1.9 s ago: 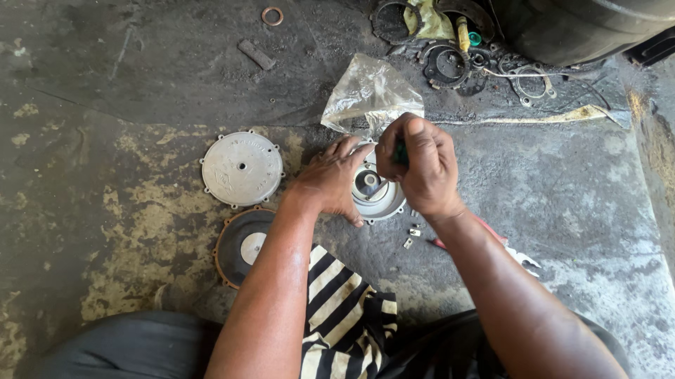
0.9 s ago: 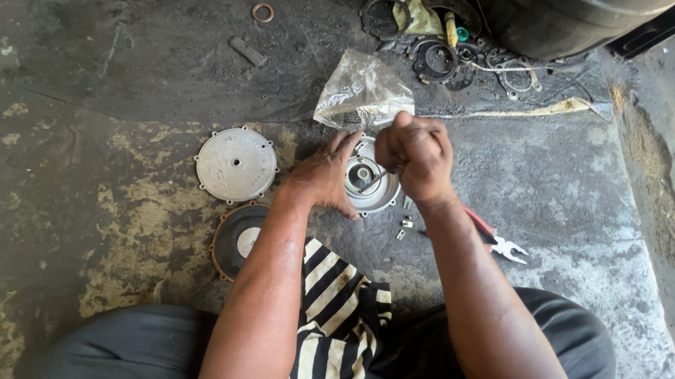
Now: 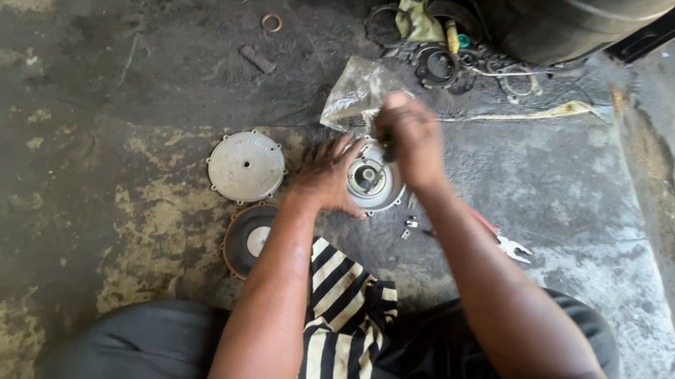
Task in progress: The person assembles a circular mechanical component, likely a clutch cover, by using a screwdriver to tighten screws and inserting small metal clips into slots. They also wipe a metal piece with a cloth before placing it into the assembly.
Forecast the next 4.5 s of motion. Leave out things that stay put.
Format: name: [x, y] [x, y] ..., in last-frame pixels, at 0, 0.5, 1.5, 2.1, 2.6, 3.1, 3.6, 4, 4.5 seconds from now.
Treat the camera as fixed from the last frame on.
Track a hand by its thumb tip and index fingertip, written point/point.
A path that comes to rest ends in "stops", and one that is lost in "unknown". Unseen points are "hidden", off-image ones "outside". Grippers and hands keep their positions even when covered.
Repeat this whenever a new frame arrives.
green-handled screwdriver: [386, 147] [395, 128] [393, 122] [387, 127] [385, 127] [396, 142] [398, 139] [397, 142] [417, 142]
left hand: [358, 221]/[361, 137] [357, 229]/[367, 150] [358, 227]/[364, 150] [361, 227]/[361, 135] [364, 225]/[365, 143] [357, 226]/[384, 155] [357, 224]/[379, 161] [355, 224]/[378, 162] [363, 230]/[375, 140]
right hand: [396, 102]/[381, 126] [439, 68]/[406, 108] [416, 70]/[387, 111] [394, 74]/[390, 119] [396, 64]/[383, 103] [413, 70]/[410, 115] [420, 73]/[413, 117] [414, 80]/[408, 123] [458, 96]/[445, 140]

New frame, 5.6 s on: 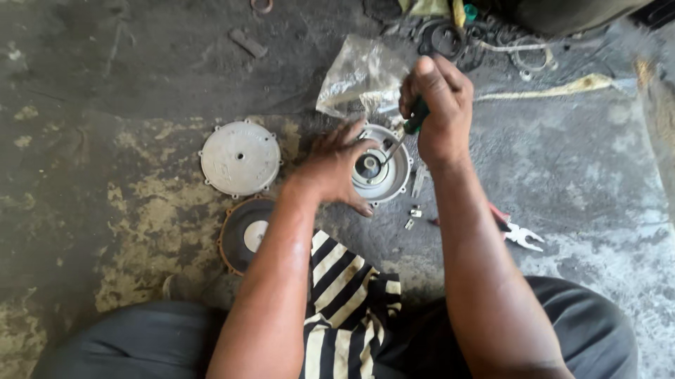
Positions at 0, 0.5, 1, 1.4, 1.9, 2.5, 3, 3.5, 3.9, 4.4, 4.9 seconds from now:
green-handled screwdriver: [413, 122] [379, 127] [374, 126] [375, 127] [355, 137] [451, 191] [485, 211] [438, 210] stops
round aluminium housing: [371, 165] [371, 169] [371, 167] [371, 166] [369, 167] [371, 170] [358, 171] [356, 184] stops
forked metal lever: [420, 180] [420, 180] [420, 180] [420, 180] [420, 180] [420, 180] [420, 180] [418, 168] [432, 159] [353, 156] [341, 157]
left hand: [364, 217]/[375, 141] [347, 211]/[360, 160] [349, 210]/[362, 164] [347, 210]/[362, 163] [361, 216]/[348, 121] [362, 217]/[357, 123] [333, 165]/[324, 145] [322, 163]/[338, 142] [328, 156]/[333, 132] [330, 159]/[327, 143] [338, 164]/[333, 145]
right hand: [430, 62]/[423, 102] [408, 57]/[390, 109] [407, 56]/[389, 108] [398, 76]/[390, 119] [380, 73]/[384, 124] [378, 58]/[368, 92] [432, 170]/[443, 180] [421, 186]/[420, 166] [435, 170]/[435, 161] [373, 162]/[371, 152] [362, 166]/[361, 157]

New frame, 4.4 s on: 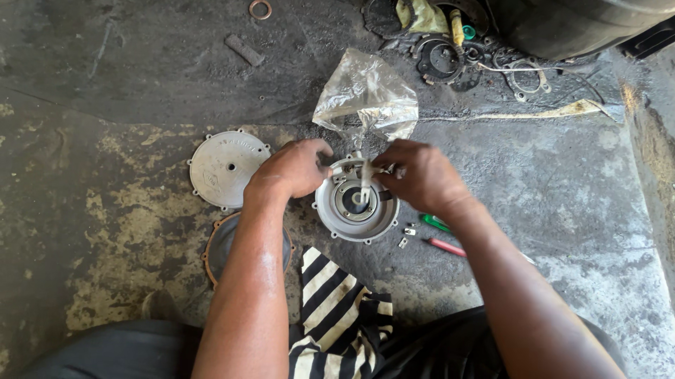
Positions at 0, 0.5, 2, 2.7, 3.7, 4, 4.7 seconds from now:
forked metal lever: [366, 179] [354, 180] [351, 182] [352, 181] [345, 166] stops
left hand: [331, 171]/[328, 154] [339, 177]/[334, 156] [339, 177]/[333, 156] [340, 177]/[335, 157] [342, 184]/[335, 173] [342, 193]/[341, 180] [347, 185]/[345, 176]

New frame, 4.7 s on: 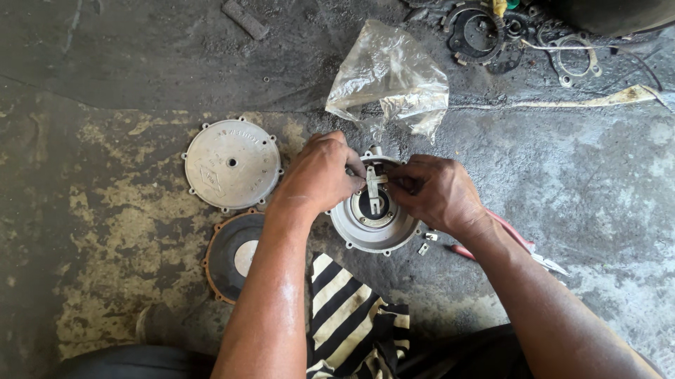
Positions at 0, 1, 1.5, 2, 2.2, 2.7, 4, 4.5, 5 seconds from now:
forked metal lever: [373, 186] [376, 185] [375, 185] [374, 185] [372, 183] [371, 180] [375, 185] [385, 157] [387, 134]
left hand: [363, 186]/[361, 176] [363, 183]/[362, 173] [363, 181]/[363, 173] [362, 176]/[363, 170] [357, 172]/[361, 170] [353, 188]/[358, 172] [364, 190]/[363, 174] [384, 158]/[383, 146] [384, 140]/[387, 125]
right hand: [390, 188]/[390, 172] [390, 183]/[390, 169] [390, 183]/[391, 172] [384, 181]/[389, 171] [384, 181]/[389, 171] [384, 179]/[387, 167] [384, 183]/[382, 166] [397, 165]/[398, 148] [419, 140]/[423, 125]

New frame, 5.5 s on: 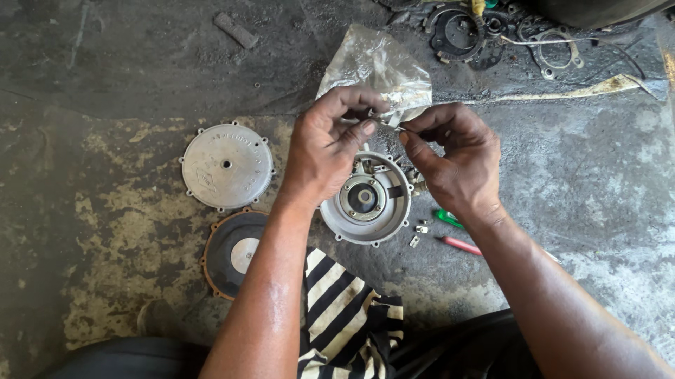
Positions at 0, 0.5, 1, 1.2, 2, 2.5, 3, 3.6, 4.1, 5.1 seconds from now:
forked metal lever: [378, 118] [381, 118] [382, 121] [386, 123] [350, 94] [335, 82] [321, 83] [389, 126] [364, 118] [413, 172]
thin metal pivot pin: [393, 127] [395, 126] [398, 130] [402, 133] [393, 129] [357, 159] [329, 149] [342, 154] [353, 157] hidden
black and cream striped cloth: [346, 315] [346, 315] [346, 315] [346, 315] [346, 315] [346, 315] [345, 341] [401, 202] [396, 218] [414, 178]
left hand: [377, 125]/[381, 103] [376, 121]/[376, 96] [378, 124]/[383, 102] [381, 128]/[388, 108] [341, 92]/[355, 69] [305, 85]/[334, 56] [318, 103]/[317, 61] [389, 134]/[396, 122] [348, 119]/[363, 105] [407, 145]/[419, 145]
right hand: [404, 139]/[416, 130] [405, 139]/[418, 135] [406, 141]/[422, 138] [408, 142]/[425, 139] [410, 142]/[417, 137] [363, 178]/[377, 168] [353, 324]/[353, 306] [415, 166]/[419, 132] [398, 179]/[395, 171] [438, 149]/[427, 123]

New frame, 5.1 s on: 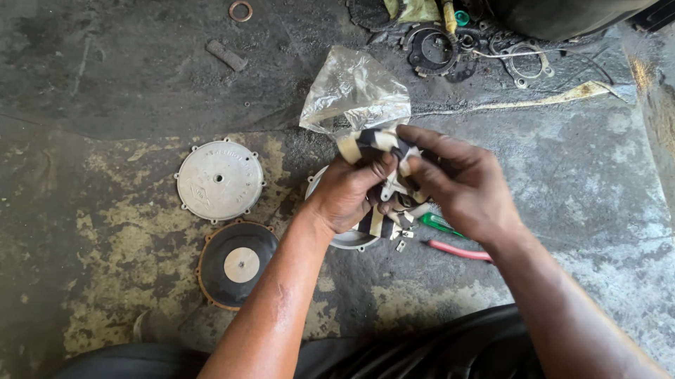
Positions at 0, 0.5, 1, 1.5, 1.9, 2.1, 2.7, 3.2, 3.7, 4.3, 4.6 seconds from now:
forked metal lever: [393, 181] [400, 174] [393, 181] [368, 149] [364, 147] [365, 149] [375, 157] [382, 163] [383, 169] [385, 178] [381, 156]
black and cream striped cloth: [390, 184] [417, 167] [396, 186] [366, 196] [373, 191] [372, 192] [373, 194] [391, 184] [390, 187] [386, 204] [404, 189]
left hand: [386, 157]/[398, 157] [393, 155]/[407, 165] [391, 153]/[400, 165] [364, 133]/[375, 135] [350, 129]/[366, 135] [348, 127]/[366, 137] [353, 126]/[364, 131] [381, 137]/[384, 135] [386, 147]/[386, 142] [390, 159]/[393, 155] [368, 140]/[376, 139]
right hand: [414, 158]/[403, 136] [441, 134]/[437, 127] [417, 149]/[408, 152] [382, 175]/[381, 142] [367, 189]/[372, 136] [373, 176]/[371, 146] [368, 174]/[374, 167] [407, 158]/[397, 158] [405, 150]/[416, 138] [397, 176]/[400, 174] [421, 135]/[427, 124]

